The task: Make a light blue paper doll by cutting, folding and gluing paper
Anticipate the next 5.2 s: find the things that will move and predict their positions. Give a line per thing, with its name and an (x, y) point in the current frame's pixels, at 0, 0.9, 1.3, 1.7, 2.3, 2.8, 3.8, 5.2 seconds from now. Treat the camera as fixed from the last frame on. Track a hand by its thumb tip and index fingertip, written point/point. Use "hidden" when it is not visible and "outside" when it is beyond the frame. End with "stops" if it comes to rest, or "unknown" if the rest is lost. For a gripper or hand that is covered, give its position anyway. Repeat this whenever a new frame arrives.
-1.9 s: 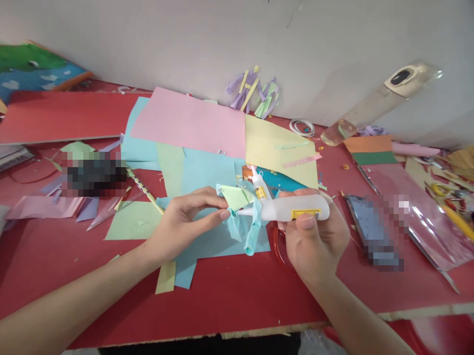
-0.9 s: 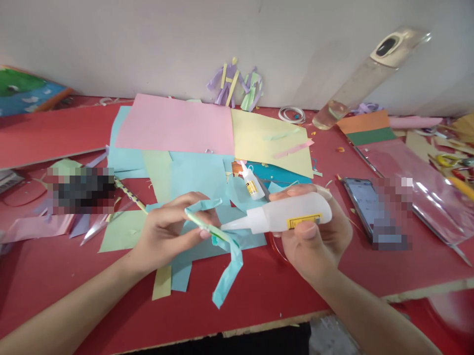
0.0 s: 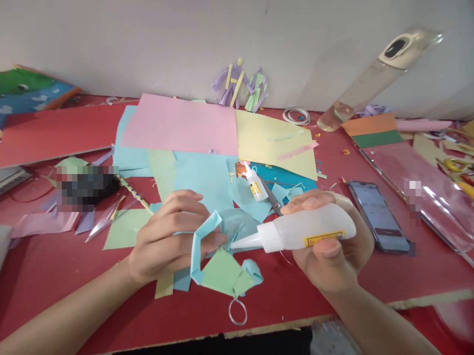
light blue and green paper doll: (224, 261) (228, 256) (228, 253) (229, 256) (232, 255) (232, 257) (230, 237) (234, 221)
large white glue bottle with yellow label: (302, 229) (275, 196) (271, 190) (263, 179) (295, 198) (297, 217) (302, 224) (299, 215)
left hand: (220, 239)/(218, 248) (222, 236)/(219, 247) (222, 235)/(218, 245) (224, 232)/(215, 246) (225, 233)/(217, 244) (224, 235)/(219, 246) (213, 228)/(225, 237) (220, 224)/(222, 227)

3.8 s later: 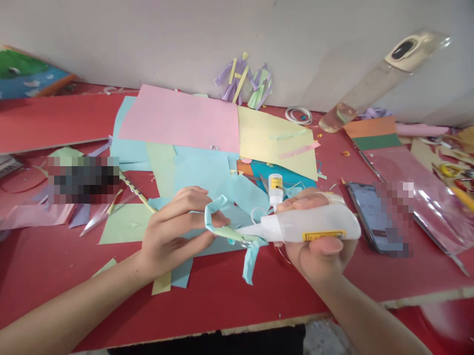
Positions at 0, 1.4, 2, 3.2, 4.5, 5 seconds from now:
light blue and green paper doll: (233, 235) (236, 219) (232, 211) (221, 194) (237, 219) (237, 222)
large white glue bottle with yellow label: (310, 224) (306, 214) (309, 210) (298, 209) (236, 198) (236, 198)
left hand: (215, 226)/(228, 235) (221, 222)/(224, 225) (217, 217)/(222, 219) (210, 200)/(212, 202) (221, 224)/(227, 225) (224, 226)/(231, 227)
right hand: (330, 243)/(299, 209) (319, 224)/(296, 199) (325, 217)/(301, 197) (304, 217)/(299, 196) (238, 234)/(241, 221) (244, 229)/(244, 227)

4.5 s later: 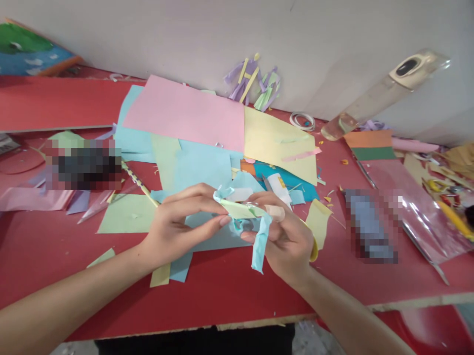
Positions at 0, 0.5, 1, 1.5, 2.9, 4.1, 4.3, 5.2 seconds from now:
light blue and green paper doll: (243, 215) (243, 218) (245, 217) (245, 217) (243, 208) (242, 206) (244, 204) (234, 217)
left hand: (227, 220)/(234, 220) (229, 222)/(238, 223) (229, 221)/(238, 222) (229, 221)/(238, 222) (230, 215)/(237, 215) (229, 212)/(231, 210) (226, 206)/(226, 213) (228, 215)/(227, 204)
right hand: (242, 230)/(247, 217) (248, 226)/(251, 223) (240, 229)/(249, 222) (242, 223)/(248, 223) (243, 216)/(244, 204) (241, 207)/(243, 214) (245, 205)/(246, 212) (237, 217)/(232, 213)

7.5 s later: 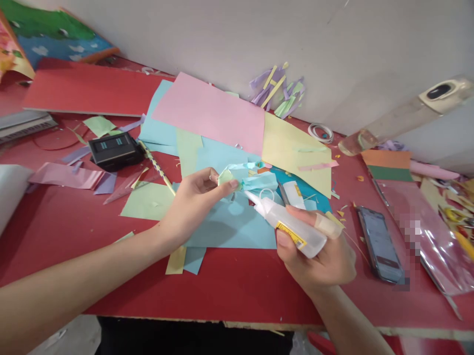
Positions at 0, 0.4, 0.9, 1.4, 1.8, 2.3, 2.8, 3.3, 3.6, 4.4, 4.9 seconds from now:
light blue and green paper doll: (244, 180) (245, 181) (242, 181) (245, 182) (242, 180) (245, 184) (247, 196) (246, 196) (245, 195) (246, 192) (251, 197)
large white glue bottle with yellow label: (293, 228) (291, 228) (304, 226) (294, 227) (340, 227) (249, 177) stops
left hand: (239, 179)/(216, 193) (239, 179)/(216, 193) (238, 178)/(215, 191) (242, 183)/(220, 195) (235, 177)/(212, 189) (236, 177)/(212, 189) (246, 191)/(223, 203) (247, 192)/(223, 203) (248, 193)/(223, 202) (249, 200)/(237, 195) (249, 201)/(239, 190)
right hand: (276, 226)/(290, 209) (277, 226)/(287, 211) (284, 227)/(303, 206) (277, 227)/(293, 208) (324, 231)/(337, 214) (271, 200)/(267, 193) (259, 208)/(262, 202) (256, 209)/(256, 206) (256, 209)/(253, 210) (257, 208)/(251, 205) (267, 211)/(265, 208)

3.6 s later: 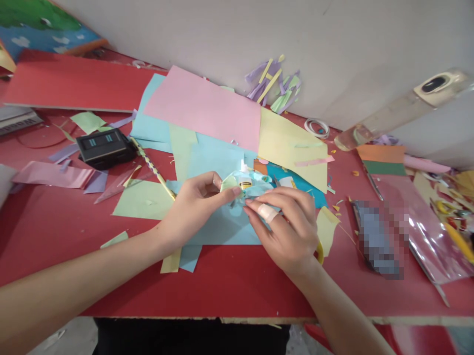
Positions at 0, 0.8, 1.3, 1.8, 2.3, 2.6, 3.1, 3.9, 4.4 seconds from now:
light blue and green paper doll: (241, 191) (242, 188) (247, 193) (252, 201) (255, 197) (258, 198) (255, 191) (256, 196) (255, 196)
left hand: (243, 189)/(218, 199) (244, 196)/(232, 191) (244, 197)/(235, 186) (247, 202)/(239, 193) (244, 200)/(236, 180) (243, 197)/(241, 195) (240, 199)/(239, 192) (238, 201)/(231, 195) (238, 198)/(227, 196)
right hand: (252, 205)/(248, 206) (253, 204)/(247, 201) (263, 207)/(260, 204) (256, 203)/(258, 203) (255, 202)/(257, 202) (256, 203)/(257, 205) (254, 194)/(254, 197) (254, 200)/(256, 198) (250, 205)/(251, 207)

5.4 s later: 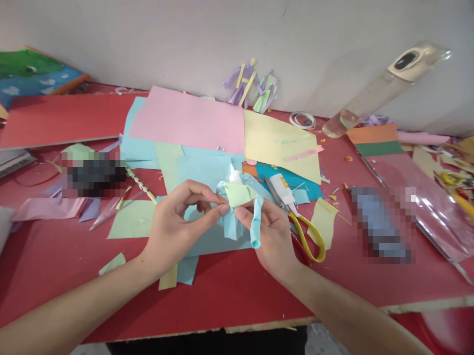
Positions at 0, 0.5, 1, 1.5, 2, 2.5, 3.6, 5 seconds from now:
light blue and green paper doll: (239, 202) (240, 201) (240, 205) (241, 206) (240, 207) (242, 215) (238, 212) (233, 197)
left hand: (224, 207)/(215, 203) (227, 212)/(222, 204) (227, 210)/(219, 206) (226, 211)/(227, 209) (224, 211)/(230, 210) (225, 213)/(232, 213) (227, 218)/(242, 208) (227, 201)/(226, 200)
right hand: (236, 210)/(236, 212) (236, 209)/(239, 210) (236, 212)/(237, 206) (232, 217)/(239, 202) (232, 219)/(242, 209) (241, 214)/(237, 211) (236, 212)/(237, 208) (237, 207)/(237, 201)

